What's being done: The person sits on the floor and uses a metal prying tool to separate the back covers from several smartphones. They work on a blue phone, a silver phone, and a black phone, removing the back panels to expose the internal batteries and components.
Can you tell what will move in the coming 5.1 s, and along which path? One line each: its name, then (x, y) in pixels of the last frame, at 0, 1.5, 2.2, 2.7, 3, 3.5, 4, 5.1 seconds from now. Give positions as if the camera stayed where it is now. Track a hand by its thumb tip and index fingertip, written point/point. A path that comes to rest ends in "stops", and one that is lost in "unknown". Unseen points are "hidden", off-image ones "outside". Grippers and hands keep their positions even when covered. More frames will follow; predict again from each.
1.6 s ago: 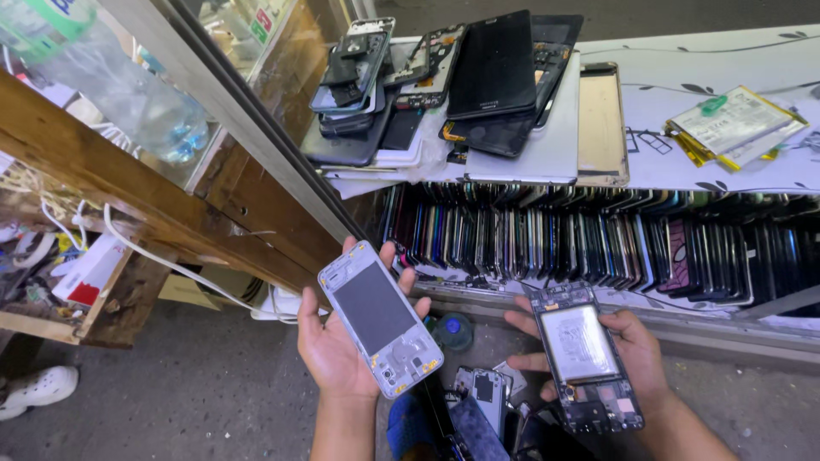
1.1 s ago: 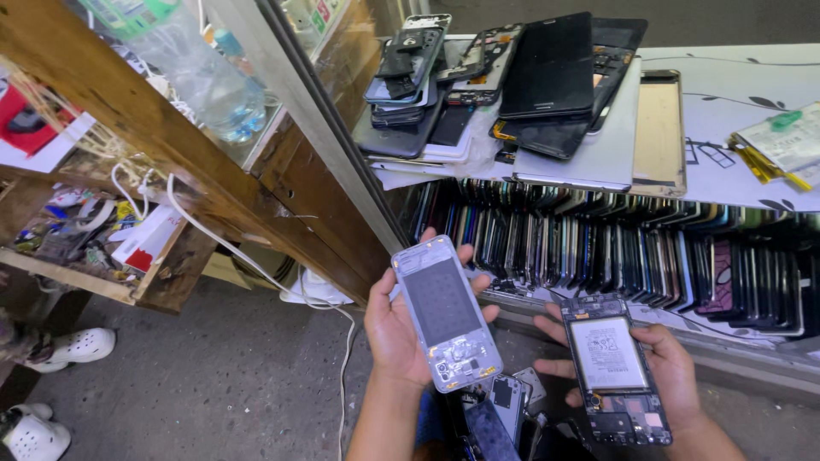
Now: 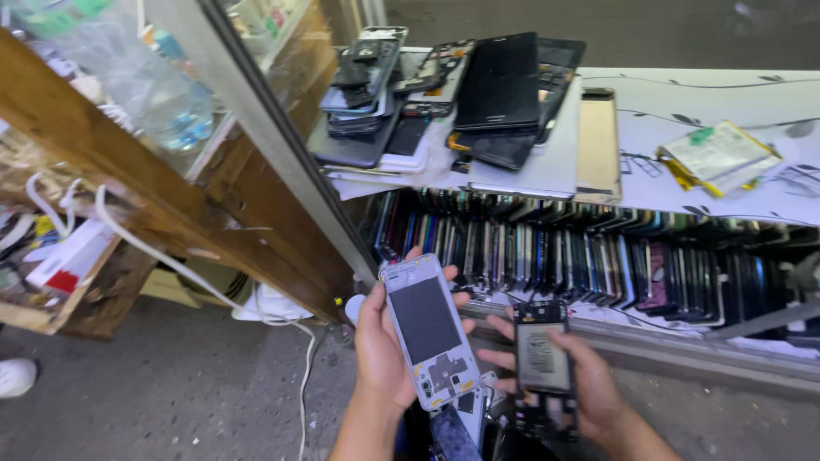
silver phone back cover: (429, 330) (504, 337) (494, 335) (541, 326) (546, 329) hidden hidden hidden
silver phone with cracked screen: (545, 369) (514, 340) (506, 329) (549, 331) (552, 333) (530, 313) (539, 319) (518, 371)
metal prying tool: hidden (541, 320) (545, 291) hidden hidden hidden hidden (538, 307)
left hand: (383, 287)/(419, 253) (518, 353)/(507, 319) (501, 344)/(496, 312) (526, 358)/(534, 325) (543, 359)/(545, 329) (499, 334)/(515, 328) (520, 353)/(511, 325) (495, 323)/(499, 318)
right hand: (551, 326)/(495, 314) (547, 389)/(525, 309) (550, 317)/(518, 301) (584, 305)/(551, 286) (583, 308)/(554, 287) (576, 300)/(550, 291) (570, 308)/(548, 299) (534, 330)/(507, 318)

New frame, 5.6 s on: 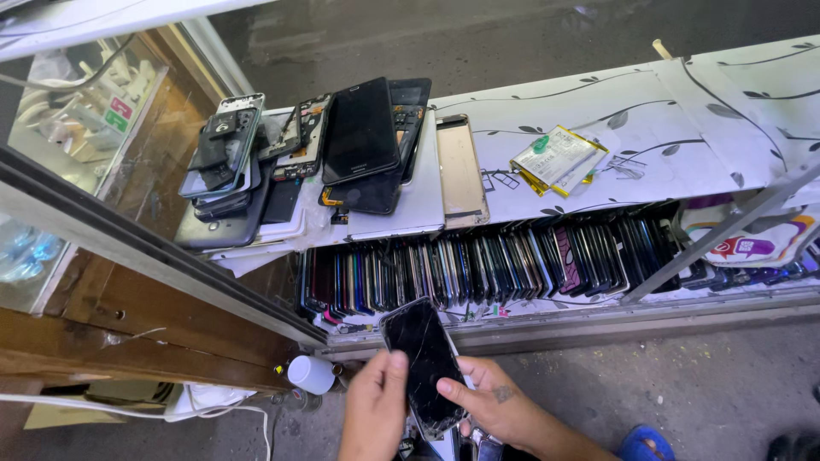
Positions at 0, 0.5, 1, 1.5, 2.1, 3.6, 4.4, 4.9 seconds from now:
silver phone with cracked screen: (424, 366) (412, 360) (411, 373) (470, 401) (444, 366) (448, 341) stops
metal prying tool: (453, 335) (444, 343) (436, 351) (477, 328) (481, 329) (499, 337) stops
left hand: (395, 351)/(411, 355) (380, 348)/(400, 366) (357, 343)/(377, 365) (430, 364)/(437, 381) (398, 345)/(425, 348) (432, 378)/(440, 369) (434, 381)/(439, 372) (435, 380)/(436, 377)
right hand: (438, 387)/(428, 385) (440, 382)/(423, 381) (447, 381)/(424, 386) (473, 351)/(460, 370) (475, 359)/(475, 383) (487, 373)/(472, 396) (489, 377)/(482, 406) (489, 376)/(483, 406)

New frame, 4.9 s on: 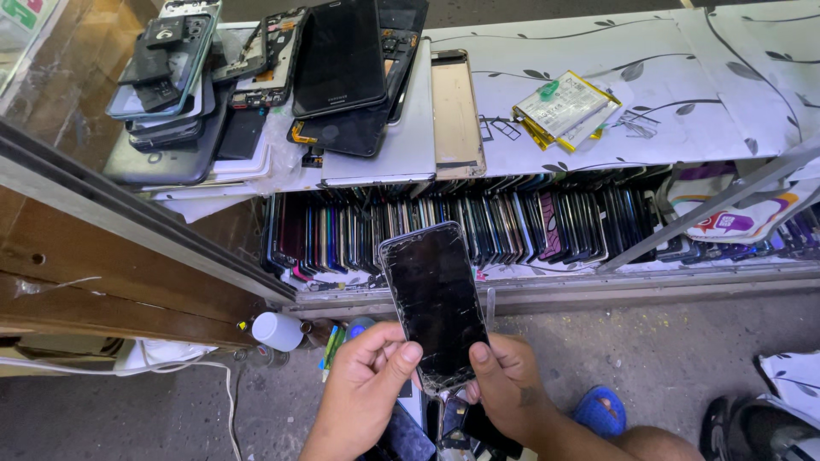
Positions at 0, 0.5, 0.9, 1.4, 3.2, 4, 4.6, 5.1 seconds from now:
silver phone with cracked screen: (434, 307) (436, 306) (403, 315) (398, 431) hidden hidden hidden hidden
magenta phone: hidden hidden hidden hidden (281, 216) (445, 348) (443, 327) (443, 339)
metal prying tool: (491, 307) (490, 308) (454, 325) (480, 348) hidden hidden hidden hidden
left hand: (416, 349)/(417, 345) (417, 347)/(419, 344) (395, 335)/(401, 322) (386, 432)/(383, 441) (294, 237)/(293, 229) (369, 341)/(367, 315) (405, 321)/(397, 288) (394, 325)/(401, 302)
right hand: (475, 346)/(465, 376) (475, 345)/(459, 374) (444, 370)/(442, 379) (474, 405)/(476, 393) (449, 369)/(450, 353) (441, 344)/(423, 333) (430, 319)/(415, 313) (430, 330)/(419, 330)

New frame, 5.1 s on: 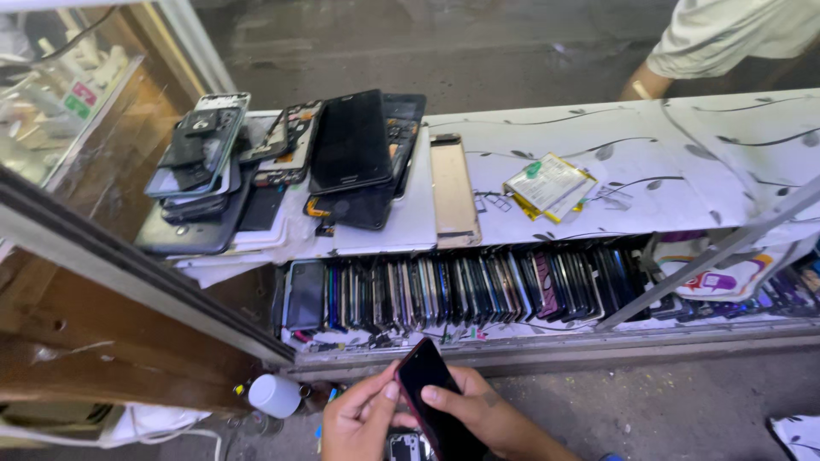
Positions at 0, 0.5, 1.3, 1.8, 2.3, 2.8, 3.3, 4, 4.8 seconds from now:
magenta phone: (439, 403) (437, 411) (444, 410) (459, 420) (435, 390) (422, 386) (456, 381) outside hidden
metal prying tool: hidden hidden (448, 343) (451, 351) (496, 338) (492, 332) hidden hidden hidden
left hand: (392, 390)/(398, 367) (399, 397)/(395, 361) (397, 393)/(402, 372) (400, 413)/(412, 407) (371, 401)/(378, 382) (380, 396)/(375, 370) (437, 431)/(445, 402) outside (303, 313)/(298, 326)
right hand: (427, 395)/(416, 394) (425, 391)/(410, 399) (428, 401)/(419, 392) (441, 431)/(438, 411) (470, 411)/(458, 390) (458, 390)/(453, 378) (456, 346)/(431, 350) (460, 384)/(440, 341) (461, 395)/(452, 386)

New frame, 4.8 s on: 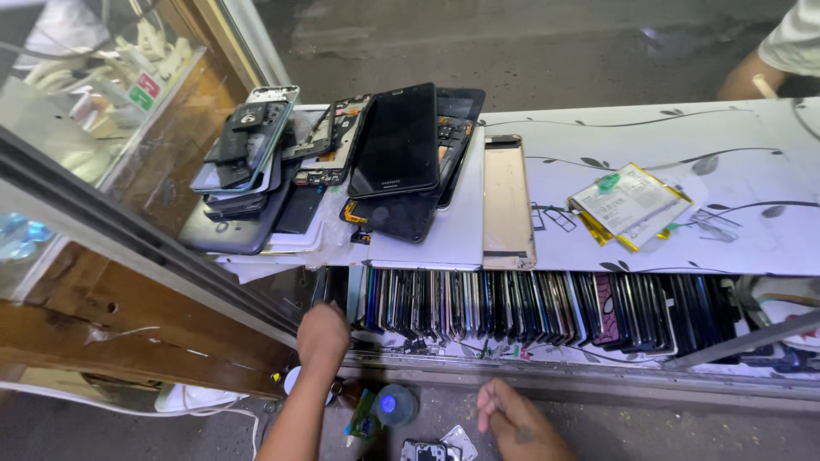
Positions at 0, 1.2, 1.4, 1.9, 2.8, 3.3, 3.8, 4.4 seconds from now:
black phone with cracked screen: (322, 289) outside outside outside outside outside outside outside
metal prying tool: hidden (538, 378) (545, 370) (557, 373) (541, 378) hidden hidden hidden
left hand: (335, 307)/(330, 318) outside outside outside outside outside/(488, 456) outside/(459, 440) outside/(427, 406)
right hand: (490, 415)/(481, 404) (534, 460)/(518, 402) (531, 440)/(517, 397) (546, 454)/(518, 397) outside/(504, 410) outside/(499, 406) outside/(470, 430) outside/(456, 433)

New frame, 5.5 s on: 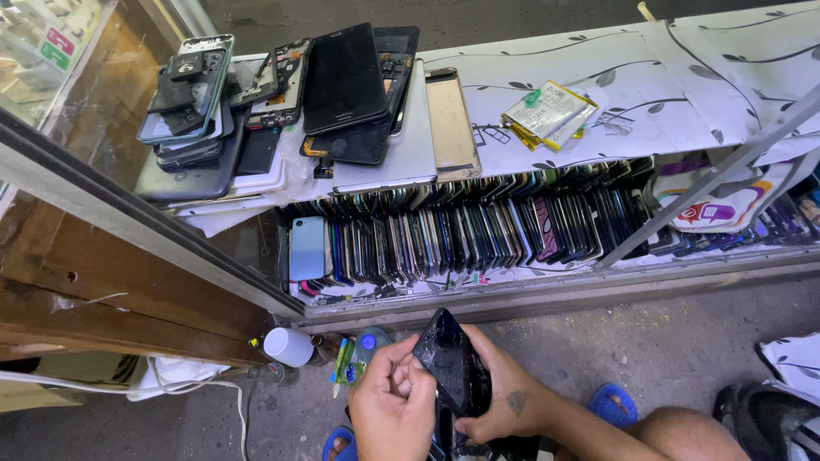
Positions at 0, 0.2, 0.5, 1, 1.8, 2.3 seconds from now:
black phone with cracked screen: (454, 366) (459, 365) (461, 378) (477, 383) (514, 347) (533, 343)
black phone back cover: hidden hidden hidden (412, 404) (431, 430) hidden
left hand: (419, 362)/(414, 342) (419, 363)/(419, 345) (416, 371)/(414, 347) (371, 350)/(384, 338) (408, 383)/(398, 371) (553, 399)/(528, 364)
right hand: (463, 425)/(442, 331) (470, 423)/(451, 328) (477, 435)/(451, 342) (504, 377)/(455, 386) (543, 298)/(460, 312) (576, 322)/(506, 307)

